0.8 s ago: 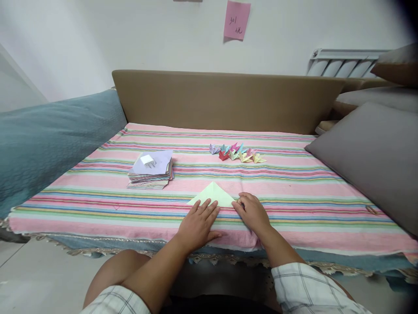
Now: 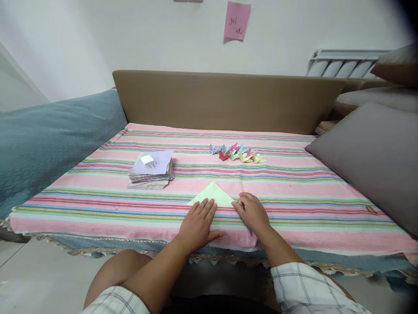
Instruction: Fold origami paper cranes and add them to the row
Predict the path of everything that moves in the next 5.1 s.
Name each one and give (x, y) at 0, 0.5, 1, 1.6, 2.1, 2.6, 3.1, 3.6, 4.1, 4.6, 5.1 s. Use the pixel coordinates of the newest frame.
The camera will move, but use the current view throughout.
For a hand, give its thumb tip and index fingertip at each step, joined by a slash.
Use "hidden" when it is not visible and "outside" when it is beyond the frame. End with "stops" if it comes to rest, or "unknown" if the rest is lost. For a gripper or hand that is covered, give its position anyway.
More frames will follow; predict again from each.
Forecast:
left hand: (223, 234)/(217, 205) (216, 230)/(217, 206) (221, 232)/(218, 206) (232, 236)/(226, 206) (217, 230)/(211, 206) (195, 217)/(191, 209) (192, 207)/(188, 197) (195, 206)/(195, 197) (187, 205)/(195, 203) (218, 240)/(216, 217) (200, 213)/(205, 209)
right hand: (235, 203)/(240, 209) (210, 229)/(207, 208) (222, 219)/(223, 201) (235, 213)/(230, 208) (234, 213)/(229, 208) (235, 213)/(231, 209) (236, 209)/(234, 203) (235, 207)/(234, 201) (240, 210)/(232, 210) (235, 212)/(229, 215) (227, 223)/(222, 224)

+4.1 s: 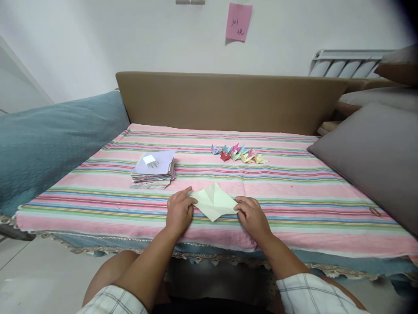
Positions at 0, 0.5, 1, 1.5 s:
left hand: (189, 204)/(197, 203) (220, 240)/(218, 217) (201, 213)/(207, 209) (204, 223)/(213, 210)
right hand: (242, 210)/(234, 210) (237, 213)/(231, 215) (228, 223)/(224, 224) (215, 244)/(212, 216)

